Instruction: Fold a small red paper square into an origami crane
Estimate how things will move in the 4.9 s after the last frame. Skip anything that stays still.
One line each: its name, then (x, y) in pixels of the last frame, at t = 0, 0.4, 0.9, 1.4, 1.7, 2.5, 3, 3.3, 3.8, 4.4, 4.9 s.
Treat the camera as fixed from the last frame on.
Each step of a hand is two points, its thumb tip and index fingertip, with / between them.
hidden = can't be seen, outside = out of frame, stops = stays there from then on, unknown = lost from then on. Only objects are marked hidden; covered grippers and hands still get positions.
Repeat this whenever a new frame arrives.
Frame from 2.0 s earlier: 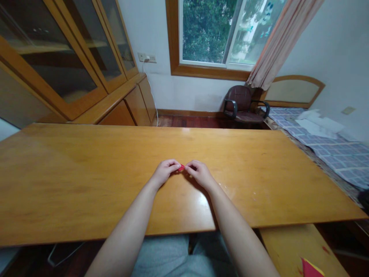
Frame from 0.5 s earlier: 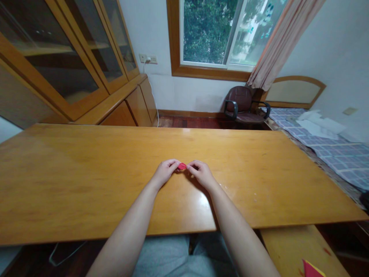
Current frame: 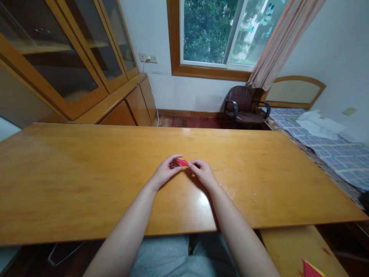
left hand: (182, 168)/(182, 157) (184, 168)/(184, 162) (183, 168)/(184, 162) (183, 168)/(184, 164) (182, 167)/(182, 164) (182, 168)/(183, 166) (182, 168)/(182, 167) (183, 168)/(182, 165) stops

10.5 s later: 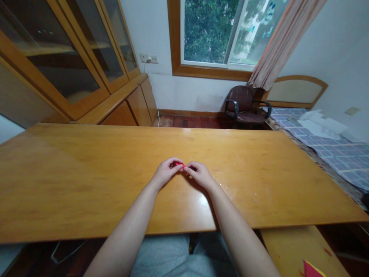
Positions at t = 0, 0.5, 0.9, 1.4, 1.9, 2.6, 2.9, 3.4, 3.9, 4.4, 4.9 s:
left hand: (183, 166)/(182, 164) (182, 166)/(181, 165) (182, 166)/(181, 164) (183, 166)/(182, 164) (183, 166)/(182, 164) (182, 165)/(181, 159) (182, 166)/(181, 160) (182, 166)/(181, 160) (183, 167)/(182, 161) (181, 166)/(180, 159) (179, 163)/(177, 158)

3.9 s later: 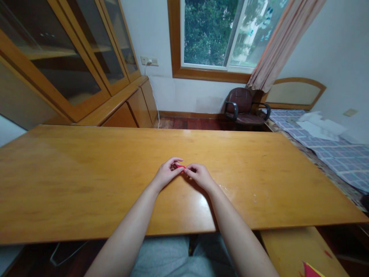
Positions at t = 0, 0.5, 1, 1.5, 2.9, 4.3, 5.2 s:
left hand: (183, 169)/(182, 162) (181, 167)/(180, 161) (179, 165)/(177, 159) (181, 166)/(179, 162) (182, 167)/(181, 163) (179, 163)/(179, 162) (176, 163)/(172, 152)

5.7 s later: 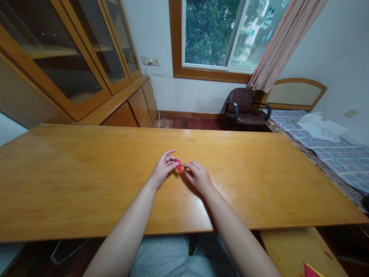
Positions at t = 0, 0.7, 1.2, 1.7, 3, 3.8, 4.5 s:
small folded red origami paper: (179, 167) (185, 165) (189, 161) (185, 165) stops
left hand: (178, 163)/(174, 152) (180, 164)/(180, 159) (181, 165)/(181, 162) (182, 166)/(182, 166) (181, 166)/(181, 164) (182, 168)/(180, 160) (183, 167)/(181, 165)
right hand: (185, 172)/(181, 168) (187, 168)/(185, 167) (190, 164)/(189, 162) (185, 169)/(185, 165) (188, 166)/(186, 164) (188, 166)/(186, 165) (186, 168)/(185, 166)

